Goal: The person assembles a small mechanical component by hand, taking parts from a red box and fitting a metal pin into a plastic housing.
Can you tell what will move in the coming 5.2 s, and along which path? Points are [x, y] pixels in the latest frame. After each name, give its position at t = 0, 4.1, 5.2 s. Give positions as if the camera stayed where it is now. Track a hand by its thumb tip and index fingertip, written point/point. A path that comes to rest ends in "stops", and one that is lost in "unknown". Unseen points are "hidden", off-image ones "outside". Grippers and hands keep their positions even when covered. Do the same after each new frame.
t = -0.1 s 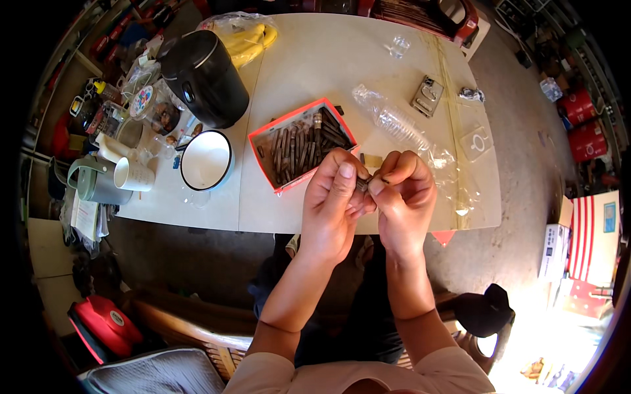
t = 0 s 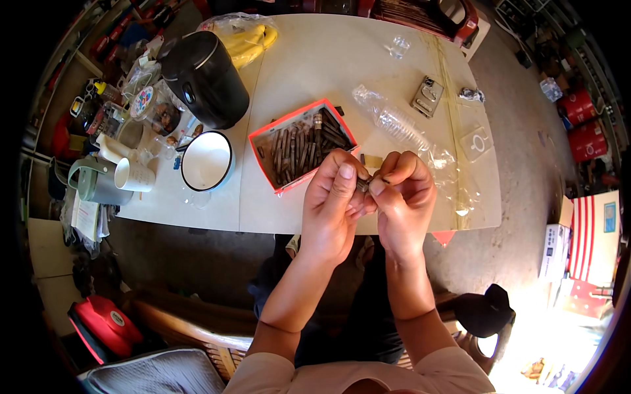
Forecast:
small metal threaded tap bit: [362, 184] [344, 174] [350, 176]
left hand: [341, 161]/[362, 176] [326, 156]/[344, 166] [330, 157]/[351, 168]
right hand: [374, 182]/[395, 182] [349, 172]/[364, 176] [355, 176]/[369, 177]

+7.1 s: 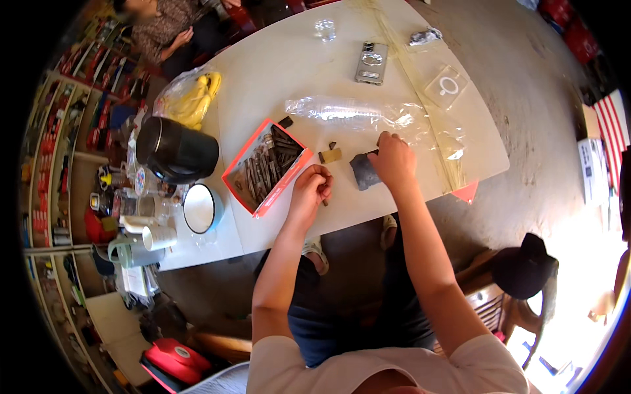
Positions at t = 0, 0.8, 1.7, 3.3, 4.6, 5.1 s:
small metal threaded tap bit: [324, 200] hidden hidden [373, 318] hidden [319, 153]
blue-gray sandpaper piece with tan backing: [330, 156] [328, 146] [351, 309] [380, 313] [389, 207] [357, 150]
left hand: [322, 180]/[326, 176] [305, 184]/[308, 185] [343, 317]/[339, 309] [372, 319]/[372, 311] [245, 221]/[263, 222] [312, 161]/[319, 148]
right hand: [374, 157]/[382, 146] [329, 137]/[330, 139] [365, 318]/[363, 309] [383, 327]/[384, 309] [396, 183]/[391, 179] [353, 130]/[355, 129]

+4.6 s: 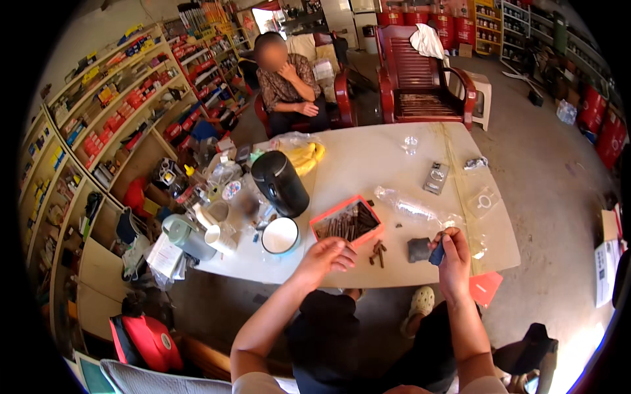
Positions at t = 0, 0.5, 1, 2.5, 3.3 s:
blue-gray sandpaper piece with tan backing: [438, 252] [424, 222] [406, 226] hidden [408, 232]
left hand: [344, 244]/[353, 250] [397, 223]/[402, 217] [388, 221]/[397, 220] [388, 224]/[392, 227] [386, 222]/[392, 222]
right hand: [445, 236]/[443, 234] [425, 209]/[425, 210] [408, 225]/[411, 221] [401, 226]/[403, 226] [408, 219]/[406, 223]

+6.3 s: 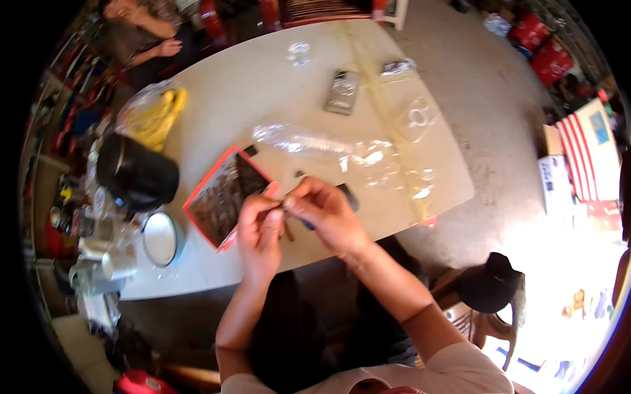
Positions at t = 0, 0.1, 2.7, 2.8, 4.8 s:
blue-gray sandpaper piece with tan backing: [309, 224] [316, 219] [309, 199] [311, 199] hidden
left hand: [288, 205]/[288, 202] [282, 208]/[282, 205] [266, 201]/[279, 199] [266, 201]/[278, 198] [262, 211]/[263, 210]
right hand: [302, 196]/[305, 197] [296, 199]/[298, 199] [311, 187]/[308, 180] [310, 192]/[305, 180] [284, 212]/[289, 210]

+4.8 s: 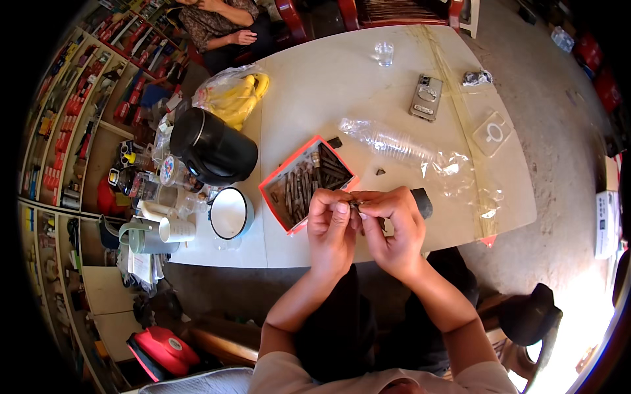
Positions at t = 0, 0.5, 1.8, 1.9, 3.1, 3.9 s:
left hand: [343, 204]/[344, 203] [340, 203]/[344, 202] [341, 201]/[344, 201] [341, 200]/[344, 201] [344, 197]/[346, 199] [333, 197]/[350, 207]

